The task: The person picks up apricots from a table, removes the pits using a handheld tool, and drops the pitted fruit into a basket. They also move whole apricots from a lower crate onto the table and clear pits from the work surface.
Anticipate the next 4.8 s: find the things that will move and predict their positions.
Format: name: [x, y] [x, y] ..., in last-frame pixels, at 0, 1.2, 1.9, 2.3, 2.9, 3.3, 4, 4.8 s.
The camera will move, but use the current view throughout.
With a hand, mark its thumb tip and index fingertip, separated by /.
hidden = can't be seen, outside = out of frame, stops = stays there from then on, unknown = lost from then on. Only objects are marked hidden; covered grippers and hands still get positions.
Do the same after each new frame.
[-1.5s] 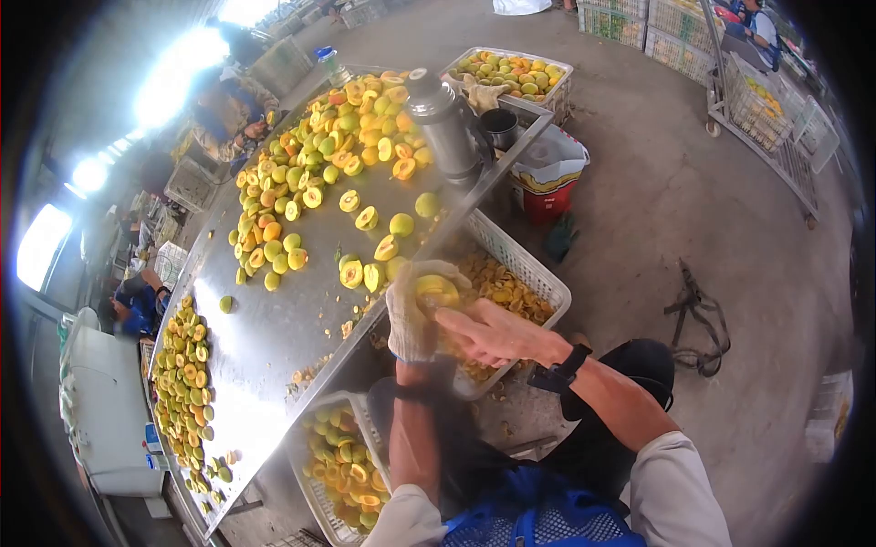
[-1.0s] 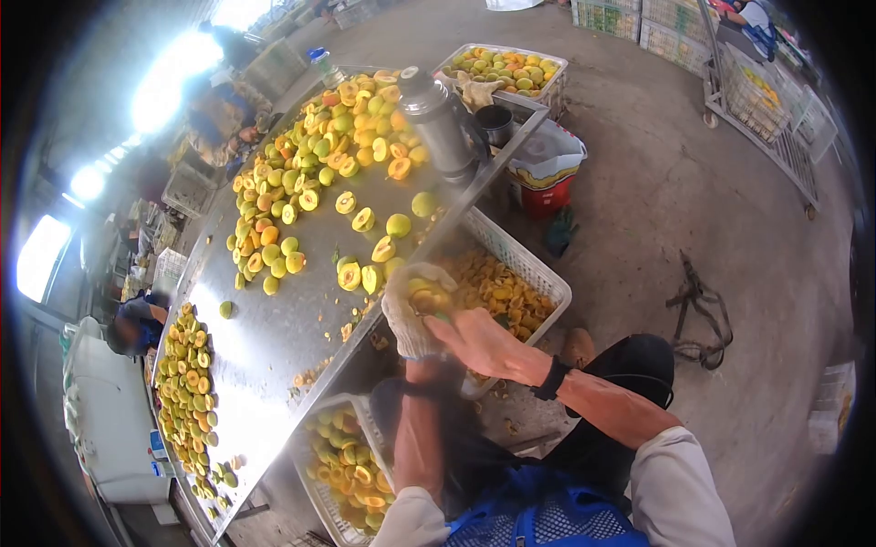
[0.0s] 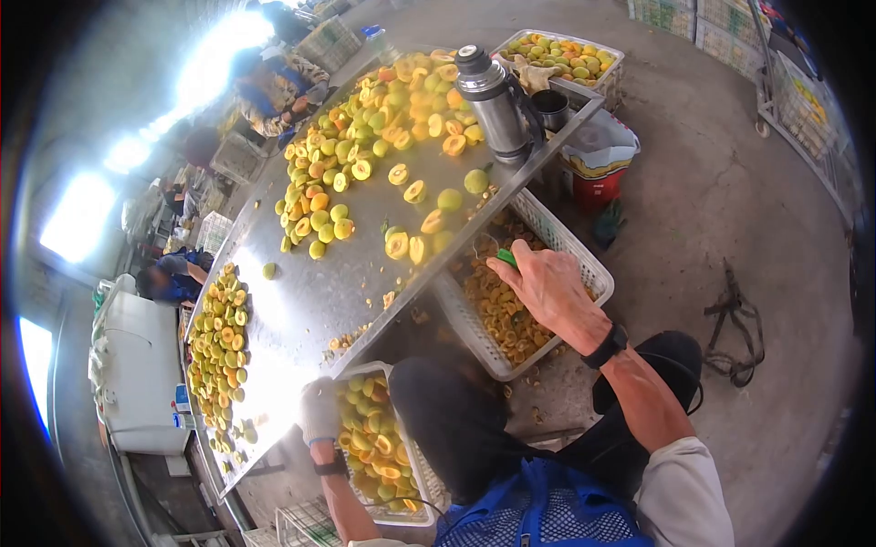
green-handled pitting tool: [502, 256] [455, 280] [472, 274] [471, 273] [473, 282] [481, 289] [476, 278] [488, 257]
yellow-green apricot half: [397, 245] [408, 256] [446, 258] [452, 255] [459, 261] [471, 271] [476, 265] hidden
left hand: [338, 384]/[336, 381] [406, 259]/[413, 241] [406, 244]/[453, 237] [407, 248]/[449, 234] [420, 245]/[465, 245] [439, 240]/[482, 256] [446, 235]/[482, 243] [313, 382]/[315, 386]
right hand: [495, 262]/[525, 267] [448, 294]/[469, 288] [466, 285]/[478, 283] [458, 281]/[471, 287] [462, 294]/[466, 289] [471, 301]/[487, 305] [471, 295]/[490, 326] [483, 265]/[513, 270]

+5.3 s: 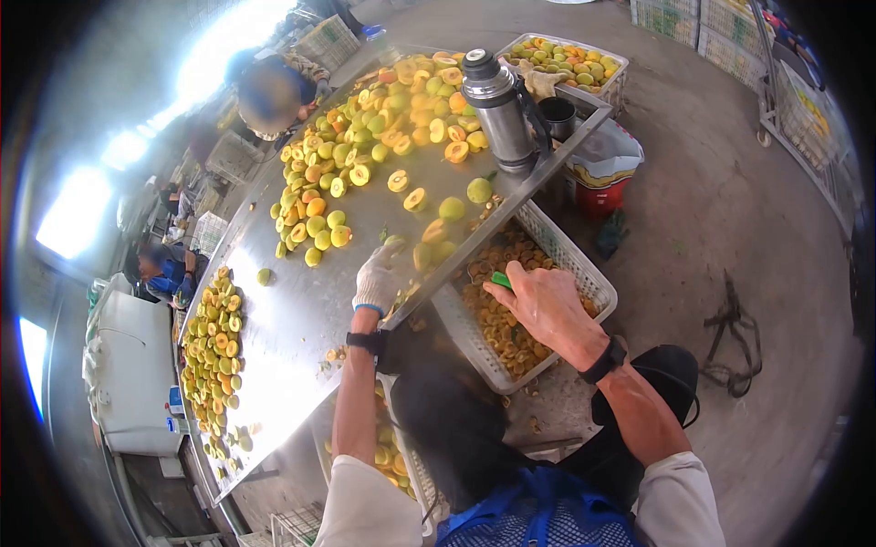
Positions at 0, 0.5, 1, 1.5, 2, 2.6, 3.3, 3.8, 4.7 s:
green-handled pitting tool: [497, 278] [480, 289] [467, 290] [473, 287] [476, 297] [485, 306] [486, 290] [486, 298] [474, 293]
yellow-green apricot half: [423, 256] [414, 263] [430, 278] [448, 271] [454, 280] [475, 288] [485, 274] [484, 280] [444, 306]
left hand: [405, 260]/[400, 242] [414, 260]/[406, 247] [411, 258]/[442, 246] [402, 252]/[453, 248] [409, 265]/[459, 253] [435, 257]/[488, 278] [447, 242]/[495, 251] [455, 256]/[490, 256] [463, 299]/[445, 274]
right hand: [490, 287]/[522, 288] [474, 302]/[502, 302] [456, 307]/[477, 305] [462, 297]/[485, 297] [461, 305]/[473, 309] [488, 354]/[472, 331] [483, 306]/[492, 324] [482, 312]/[497, 325] [456, 297]/[451, 309]

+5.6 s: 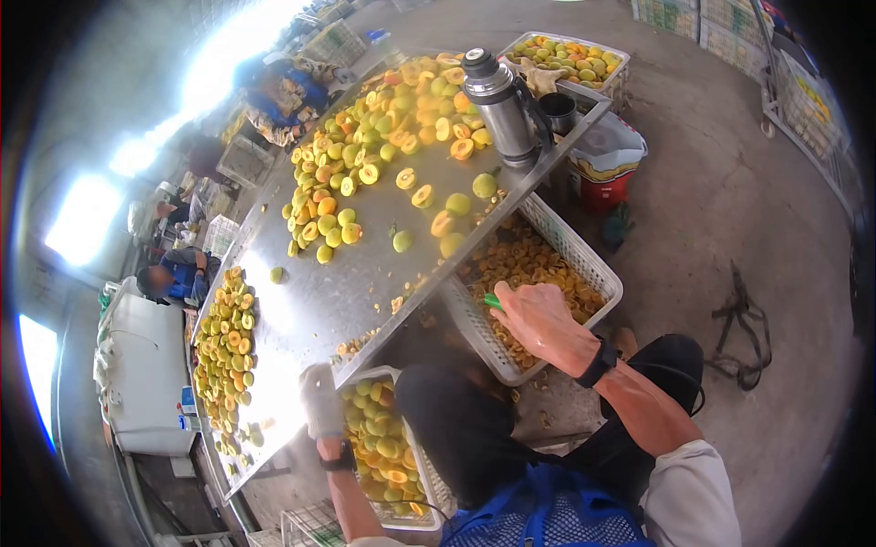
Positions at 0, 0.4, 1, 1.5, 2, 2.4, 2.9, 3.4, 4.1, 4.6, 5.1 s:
green-handled pitting tool: [491, 301] [501, 293] [506, 303] [506, 295] [515, 288] [517, 277] [479, 271] [474, 282] [496, 292] [502, 297] [514, 285]
green-skinned apricot half: [457, 204] [457, 204] [457, 204] [457, 204] [458, 200] [444, 200] [454, 267] [455, 267] [482, 270] [493, 278] [454, 258]
left hand: [326, 373]/[326, 368] [412, 240]/[407, 228] [329, 407]/[318, 398] [397, 236]/[396, 236] [457, 196]/[449, 189] [439, 196]/[447, 183] [456, 262]/[469, 240] [414, 246]/[459, 246] [450, 248]/[495, 255] [469, 248]/[510, 269] [416, 244]/[451, 238]
right hand: [493, 310]/[512, 304] [502, 303]/[520, 299] [512, 313]/[531, 308] [508, 304]/[528, 299] [527, 299]/[537, 296] [516, 285]/[536, 279] [482, 287]/[504, 283] [469, 294]/[490, 292] [490, 306]/[499, 302] [496, 309]/[519, 343] [508, 293]/[532, 293]

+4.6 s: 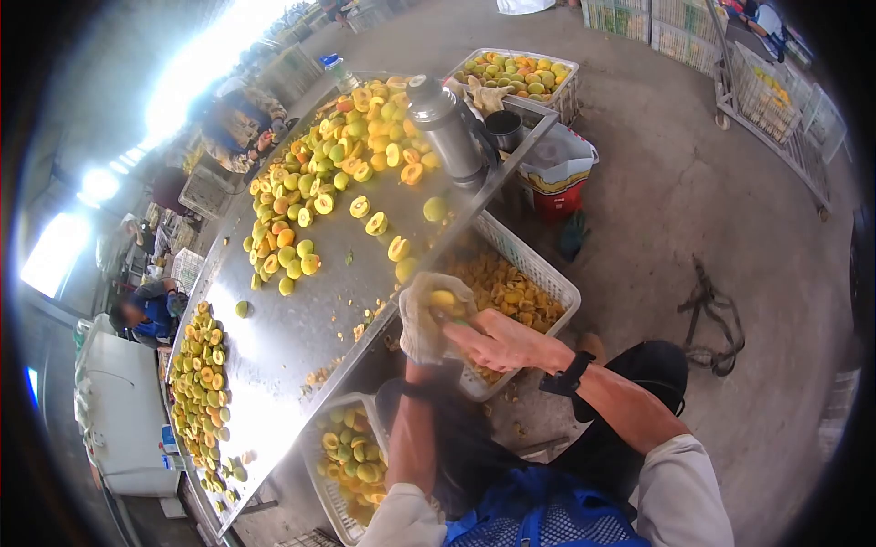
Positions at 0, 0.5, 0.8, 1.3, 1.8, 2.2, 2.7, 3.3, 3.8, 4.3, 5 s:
green-handled pitting tool: [453, 320] [465, 307] [449, 312] [452, 315] [458, 302] [455, 301] [436, 300] [433, 289] [435, 308] [456, 315] [434, 312]
green-skinned apricot half: [443, 302] [403, 285] [297, 394] hidden hidden hidden hidden hidden hidden hidden hidden
green-skinned apricot half: [408, 269] [408, 269] [408, 269] [408, 269] [408, 269] [391, 268] [365, 267] [409, 284] [421, 291] [441, 294] hidden
left hand: [416, 276]/[458, 292] [367, 276]/[401, 266] [272, 378]/[298, 376] [311, 363]/[320, 370] [393, 266]/[386, 271] [412, 262]/[392, 269] [337, 268]/[364, 259] [404, 263]/[416, 264] [380, 272]/[424, 274] [403, 276]/[444, 276] [314, 416]/[318, 421]
right hand: [448, 332]/[475, 362] [460, 315]/[484, 313] [451, 324]/[476, 317] [451, 324]/[481, 319] [455, 313]/[483, 307] [452, 311]/[479, 307] [433, 309]/[457, 304] [427, 301]/[447, 301] [429, 322]/[436, 323] [443, 325]/[468, 347] [425, 321]/[450, 338]

